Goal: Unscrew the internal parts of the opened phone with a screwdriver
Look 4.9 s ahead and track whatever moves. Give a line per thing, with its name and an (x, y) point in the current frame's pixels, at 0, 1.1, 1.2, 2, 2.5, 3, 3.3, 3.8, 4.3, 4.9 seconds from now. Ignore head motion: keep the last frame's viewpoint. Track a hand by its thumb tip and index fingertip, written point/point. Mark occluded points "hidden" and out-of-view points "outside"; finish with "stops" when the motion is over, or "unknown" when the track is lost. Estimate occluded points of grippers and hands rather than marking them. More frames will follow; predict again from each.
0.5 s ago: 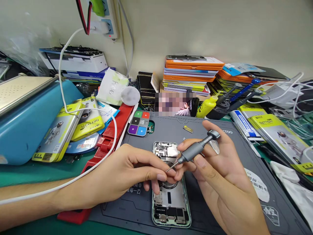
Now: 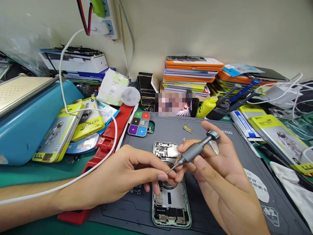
gray precision screwdriver: (195, 150) (198, 139) (193, 142) (184, 145) (181, 147) stops
left hand: (171, 174)/(179, 179) (168, 166)/(167, 185) (168, 161)/(164, 183) (163, 155)/(149, 185) (164, 158)/(139, 178) (161, 149)/(147, 171) (162, 154)/(152, 169) (171, 174)/(166, 186) (165, 163)/(160, 185) (160, 153)/(148, 174)
right hand: (197, 151)/(204, 125) (192, 144)/(213, 118) (188, 147)/(203, 122) (182, 154)/(188, 126) (194, 153)/(185, 129) (192, 153)/(185, 129) (189, 154)/(184, 130) (186, 154)/(184, 130) (185, 155)/(184, 129) (182, 155)/(185, 129)

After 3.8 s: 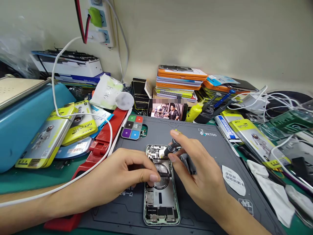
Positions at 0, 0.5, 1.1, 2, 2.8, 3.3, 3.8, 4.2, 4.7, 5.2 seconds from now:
gray precision screwdriver: (171, 149) (171, 148) (171, 148) (189, 142) (182, 155) (178, 153) (178, 153) (179, 154) (187, 146) (191, 145)
left hand: (161, 173)/(157, 184) (156, 163)/(151, 184) (151, 154)/(140, 175) (160, 177)/(160, 179) (160, 179)/(163, 183) (160, 181)/(164, 183) (159, 180)/(164, 184) (161, 181)/(164, 185) (169, 231)/(154, 204) outside/(150, 211)
right hand: (175, 154)/(172, 132) (173, 155)/(172, 131) (171, 155)/(172, 131) (185, 148)/(200, 121) (184, 154)/(193, 127) (182, 150)/(185, 127) (181, 150)/(184, 126) (182, 150)/(185, 127) (191, 142)/(193, 122) (193, 141)/(201, 120)

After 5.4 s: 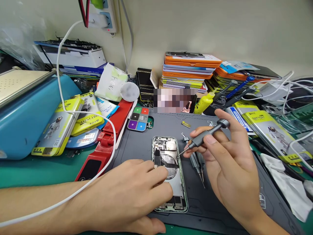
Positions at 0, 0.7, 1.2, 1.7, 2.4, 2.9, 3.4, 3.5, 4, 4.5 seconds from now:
gray precision screwdriver: (204, 137) (202, 139) (201, 143) (202, 143) (190, 161) (187, 163) (181, 167) (179, 167) (184, 169) (179, 175)
opened green phone: (168, 173) (169, 172) (170, 158) (172, 154) (171, 150) stops
left hand: (162, 230)/(157, 199) (164, 214)/(155, 196) (160, 191)/(155, 183) (163, 185)/(166, 166) (161, 181)/(163, 161) (160, 179)/(162, 162) (159, 180)/(162, 165) (159, 180)/(161, 165) (159, 179)/(164, 163) (159, 177)/(163, 166)
right hand: (206, 132)/(215, 111) (206, 137)/(215, 112) (206, 141)/(220, 113) (204, 142)/(220, 113) (186, 170)/(187, 143) (185, 173)/(185, 146) (189, 176)/(182, 146) (192, 177)/(184, 148) (194, 173)/(178, 152) (191, 179)/(173, 161)

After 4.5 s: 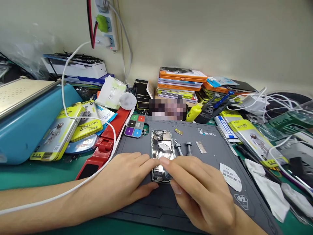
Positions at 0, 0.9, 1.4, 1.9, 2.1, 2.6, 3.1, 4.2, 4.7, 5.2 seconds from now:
gray precision screwdriver: (167, 175) (166, 179) (167, 177) (167, 174) (168, 173) (167, 173) (167, 172) (192, 145) (185, 147) (201, 143)
opened green phone: (163, 156) (164, 157) (164, 157) (164, 156) (164, 156) (163, 157) (164, 156) (157, 154) (154, 155) (154, 157)
left hand: (152, 181)/(156, 170) (152, 181)/(158, 179) (152, 181)/(157, 179) (154, 181)/(158, 176) (154, 182)/(158, 178) (153, 181)/(154, 182) (154, 181)/(157, 180) (148, 178)/(146, 174) (150, 177)/(148, 161) (139, 172)/(159, 158)
right hand: (178, 179)/(162, 163) (169, 179)/(157, 165) (168, 178)/(158, 164) (167, 178)/(159, 163) (167, 178)/(159, 161) (166, 177)/(159, 165) (166, 177)/(159, 165) (189, 143)/(190, 123) (181, 152)/(178, 132) (196, 143)/(205, 118)

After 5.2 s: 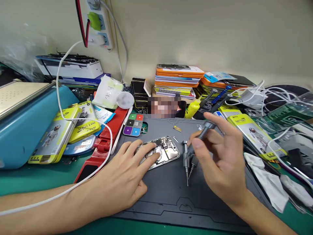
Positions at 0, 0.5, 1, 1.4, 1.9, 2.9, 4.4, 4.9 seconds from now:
gray precision screwdriver: (199, 138) (194, 139) (185, 146) (180, 147) (180, 147) (175, 153) (177, 147) (176, 148)
left hand: (139, 170)/(158, 156) (131, 172)/(165, 160) (138, 174)/(171, 165) (142, 172)/(172, 163) (141, 172)/(172, 163) (143, 171)/(171, 166) (150, 175)/(164, 173) (150, 176)/(164, 172)
right hand: (195, 139)/(203, 114) (192, 141)/(203, 119) (185, 149)/(190, 128) (178, 154)/(182, 133) (178, 153)/(181, 133) (179, 157)/(169, 142) (183, 149)/(173, 130) (175, 156)/(175, 132)

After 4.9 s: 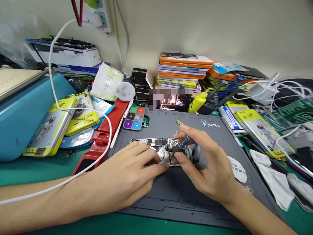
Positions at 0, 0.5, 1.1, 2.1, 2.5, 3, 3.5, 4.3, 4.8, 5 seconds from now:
gray precision screwdriver: (182, 144) (182, 158) (191, 142) (187, 144) (188, 142) (188, 143) (185, 143) (188, 149) (189, 146) (190, 146)
left hand: (152, 172)/(167, 168) (159, 170)/(160, 165) (158, 173)/(157, 174) (154, 170)/(153, 176) (153, 170)/(152, 176) (160, 187)/(153, 188) (158, 186)/(149, 189) (161, 175)/(160, 177) (160, 171)/(161, 176) (160, 169)/(160, 175)
right hand: (179, 152)/(182, 126) (181, 163)/(189, 140) (188, 147)/(193, 122) (188, 153)/(188, 128) (187, 147)/(194, 121) (184, 150)/(191, 123) (182, 150)/(186, 124) (190, 145)/(201, 122) (187, 145)/(197, 123) (190, 146)/(202, 125)

